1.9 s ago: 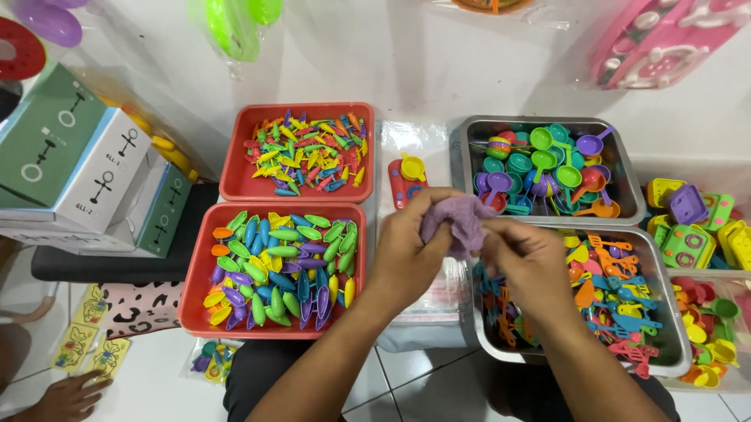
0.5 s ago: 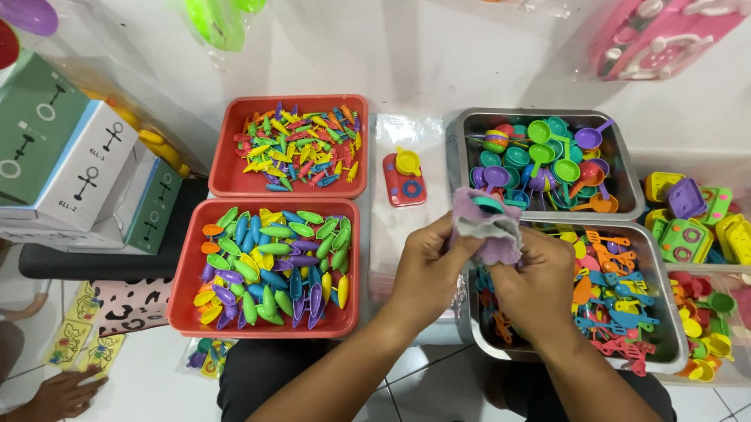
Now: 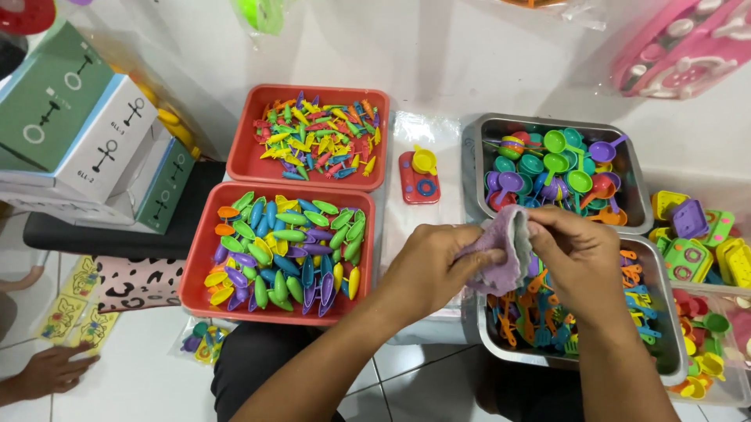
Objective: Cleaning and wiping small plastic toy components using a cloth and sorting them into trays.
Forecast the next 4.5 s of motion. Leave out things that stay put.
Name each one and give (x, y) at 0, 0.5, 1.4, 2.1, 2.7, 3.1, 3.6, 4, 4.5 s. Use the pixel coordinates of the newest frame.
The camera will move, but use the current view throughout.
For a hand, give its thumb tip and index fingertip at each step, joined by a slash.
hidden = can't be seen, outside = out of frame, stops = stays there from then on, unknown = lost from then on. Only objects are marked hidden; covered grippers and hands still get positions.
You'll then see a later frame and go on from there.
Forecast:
purple and grey cloth: (500, 251) (384, 166) (406, 200) (440, 201) (493, 227) (487, 229) (495, 237) (473, 210) (503, 260)
teal toy pan: (489, 235) (469, 258) hidden hidden (433, 210) stops
blue toy utensil set: hidden hidden hidden hidden (539, 241) (534, 227) (542, 225) (538, 237) (535, 240)
left hand: (493, 259)/(481, 264) (375, 153)/(379, 151) (384, 177)/(398, 172) (436, 197)/(439, 195) (497, 233)/(491, 242) (521, 235)/(502, 218) (525, 248)/(510, 239) (445, 196)/(463, 232) (497, 247)/(500, 222)
right hand: (528, 231)/(521, 214) (489, 241)/(486, 237) (512, 303)/(517, 249) (494, 275)/(499, 262) (551, 235)/(559, 222) (519, 244)/(530, 223) (512, 223)/(521, 222) (501, 238)/(512, 236) (499, 248)/(505, 241)

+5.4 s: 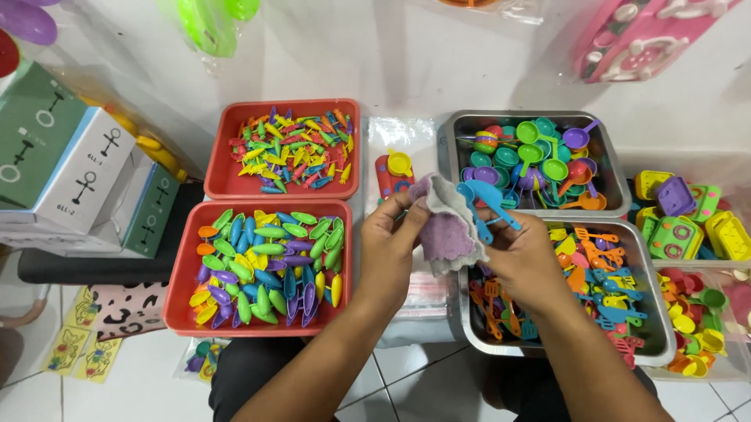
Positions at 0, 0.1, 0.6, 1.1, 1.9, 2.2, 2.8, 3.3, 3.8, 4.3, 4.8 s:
purple and grey cloth: (447, 225) (451, 227) (451, 229) (444, 221) (443, 224) (450, 227) (410, 205) (459, 232) (467, 244) (466, 246) (456, 222)
blue toy utensil set: (486, 206) (490, 206) (490, 205) (485, 196) (480, 191) (489, 195) (516, 202) (494, 212) (494, 213) (494, 214) (508, 209)
left hand: (430, 201)/(437, 200) (434, 204)/(440, 196) (438, 207)/(448, 204) (427, 202)/(433, 184) (443, 208)/(447, 195) (456, 221)/(445, 196) (383, 193)/(400, 181) (462, 228)/(458, 228) (454, 240)/(457, 242) (469, 243)/(459, 249) (445, 224)/(456, 230)
right hand: (455, 242)/(463, 226) (465, 242)/(469, 225) (473, 247)/(468, 230) (472, 232)/(472, 221) (470, 248)/(469, 215) (478, 232)/(474, 214) (528, 212)/(524, 204) (484, 231)/(483, 220) (495, 225)/(492, 218) (495, 230)/(494, 208) (522, 228)/(530, 192)

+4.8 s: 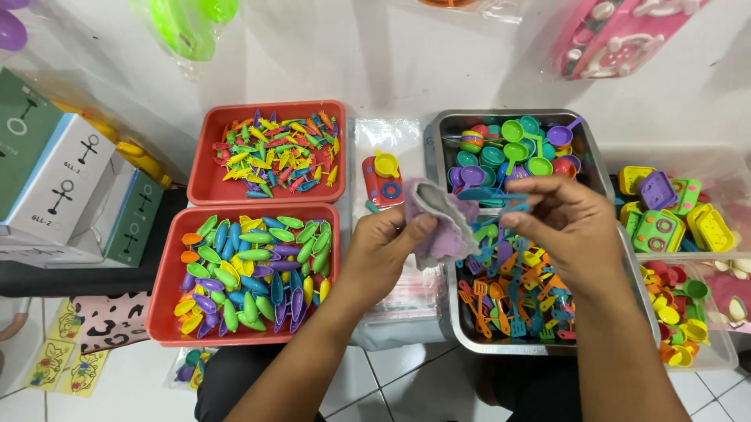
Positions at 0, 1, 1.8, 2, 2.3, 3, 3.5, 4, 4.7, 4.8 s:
purple and grey cloth: (441, 220) (450, 239) (457, 249) (455, 249) (454, 251) (419, 220) (443, 247) (462, 258) (442, 236) (411, 209)
blue toy utensil set: (493, 206) (492, 214) (485, 217) (487, 213) (490, 209) (497, 198) (490, 243) (499, 237) (484, 224) (486, 204)
left hand: (431, 223)/(442, 228) (445, 219)/(457, 231) (463, 250)/(452, 264) (462, 249)/(453, 262) (456, 249)/(465, 240) (387, 199)/(409, 184) (424, 218)/(461, 209) (466, 252)/(475, 247) (450, 228)/(443, 220) (406, 197)/(413, 194)
right hand: (507, 225)/(514, 189) (489, 227)/(493, 191) (477, 227)/(470, 199) (479, 233)/(465, 214) (476, 235)/(452, 219) (535, 193)/(537, 184) (478, 251)/(488, 204) (487, 262)/(501, 198) (477, 235)/(486, 212) (491, 211)/(504, 191)

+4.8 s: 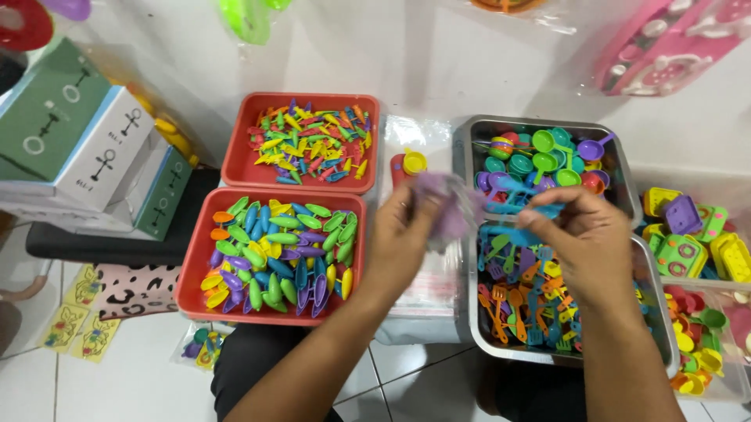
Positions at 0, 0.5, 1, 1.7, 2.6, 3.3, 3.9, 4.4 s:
purple and grey cloth: (446, 207) (380, 196) (445, 229) (480, 242) (492, 217) (448, 220) (461, 235) (462, 234)
blue toy utensil set: (516, 211) (435, 229) (425, 229) (409, 229) stops
left hand: (442, 195)/(449, 193) (366, 179)/(365, 176) (417, 234)/(421, 214) (408, 233)/(406, 200) (295, 146)/(294, 146) (446, 228)/(433, 192) (458, 229)/(456, 209) (456, 232)/(449, 203)
right hand: (521, 218)/(536, 200) (437, 246)/(461, 184) (476, 235)/(476, 224) (489, 241)/(474, 205) (504, 217)/(502, 191) (469, 227)/(462, 204) (475, 223)/(462, 220) (473, 222)/(470, 208)

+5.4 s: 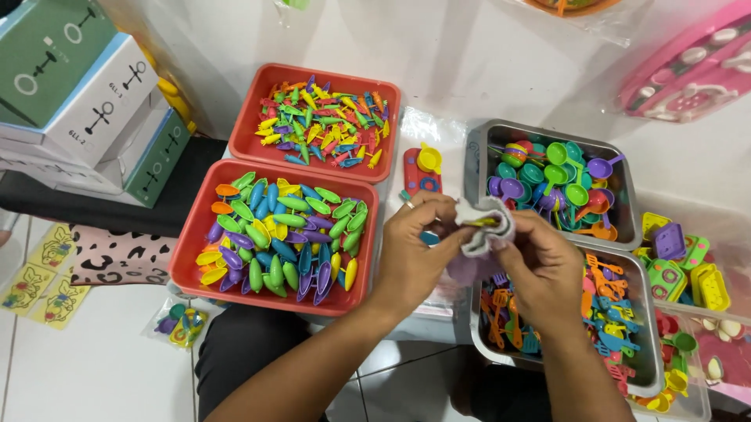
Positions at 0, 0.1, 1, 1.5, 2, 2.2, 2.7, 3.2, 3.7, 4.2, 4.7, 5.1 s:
purple and grey cloth: (480, 238) (485, 252) (496, 264) (492, 252) (501, 229) (486, 223) (508, 225) (549, 219) (521, 225) (513, 226) (512, 220) (496, 241)
small yellow toy vegetables: (483, 222) (487, 235) (499, 254) (505, 227) (511, 213) (499, 213) (452, 213) (444, 231) (444, 231) (444, 231) hidden hidden
green toy vegetables: hidden hidden hidden hidden hidden hidden hidden hidden hidden (349, 215) (497, 206) (478, 226)
left hand: (479, 233)/(463, 226) (493, 240)/(473, 212) (506, 267)/(484, 209) (488, 231)/(450, 214) (489, 227)/(493, 222) (477, 225)/(478, 218) (429, 216)/(423, 211) (360, 201)/(368, 181) (349, 234)/(342, 207) (342, 217)/(332, 211) (502, 216)/(493, 186) (488, 242)/(494, 217)
right hand: (495, 241)/(485, 225) (503, 248)/(490, 234) (506, 254)/(502, 247) (502, 242)/(510, 240) (519, 231)/(512, 217) (517, 218)/(499, 205) (529, 210)/(512, 198) (572, 211)/(569, 186) (536, 216)/(532, 194) (539, 216)/(534, 193) (579, 237)/(515, 207) (491, 246)/(495, 228)

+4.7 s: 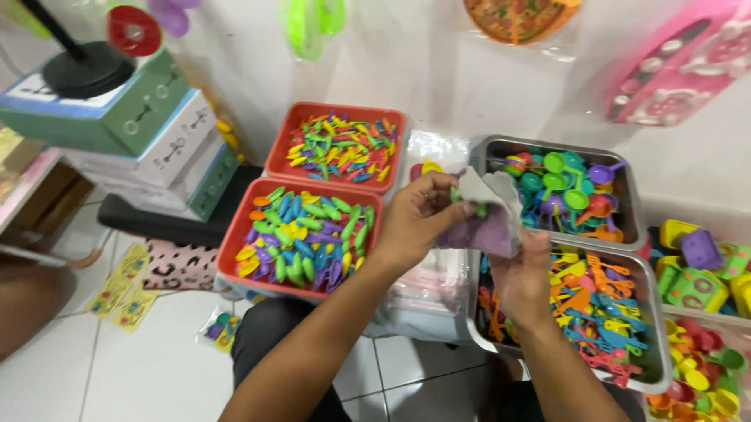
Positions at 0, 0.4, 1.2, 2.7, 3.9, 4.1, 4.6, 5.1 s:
purple and grey cloth: (485, 216) (475, 235) (478, 251) (469, 251) (474, 240) (476, 231) (516, 203) (486, 227)
green toy vegetables: (467, 203) (456, 221) (454, 229) (449, 223) (451, 217) (455, 213) (449, 203) (480, 211)
left hand: (470, 210)/(464, 188) (461, 233)/(461, 210) (443, 236)/(454, 221) (448, 234)/(456, 212) (449, 226)/(450, 204) (447, 222)/(447, 200) (438, 207)/(439, 194) (468, 233)/(470, 225)
right hand: (538, 227)/(489, 206) (471, 240)/(474, 225) (480, 237)/(473, 242) (474, 222)/(469, 243) (477, 236)/(475, 230) (484, 226)/(481, 223) (546, 205)/(530, 202) (483, 238)/(496, 223)

